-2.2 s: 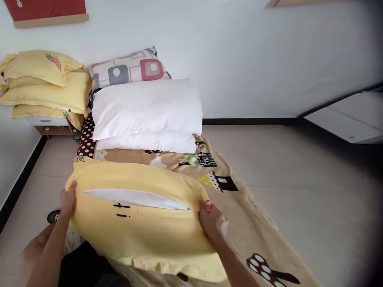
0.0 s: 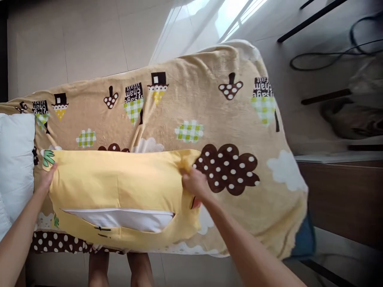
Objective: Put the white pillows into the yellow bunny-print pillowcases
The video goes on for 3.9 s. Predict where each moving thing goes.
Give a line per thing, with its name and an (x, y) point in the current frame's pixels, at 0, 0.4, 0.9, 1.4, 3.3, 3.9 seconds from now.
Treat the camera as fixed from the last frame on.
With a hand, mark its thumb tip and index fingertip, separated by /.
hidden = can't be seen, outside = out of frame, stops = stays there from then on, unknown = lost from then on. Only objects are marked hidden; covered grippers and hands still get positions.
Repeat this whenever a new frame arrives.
yellow bunny-print pillowcase: (123, 191) (118, 167) (118, 170) (122, 171) (121, 173) (118, 172)
white pillow: (121, 219) (117, 184) (116, 188) (120, 188) (121, 189) (118, 185)
left hand: (61, 164)/(59, 164) (96, 161)/(92, 148) (64, 168)/(58, 158) (49, 168)/(46, 160) (50, 218)/(49, 223) (109, 204)/(110, 192)
right hand: (177, 171)/(178, 176) (130, 155)/(133, 144) (165, 154)/(167, 144) unknown

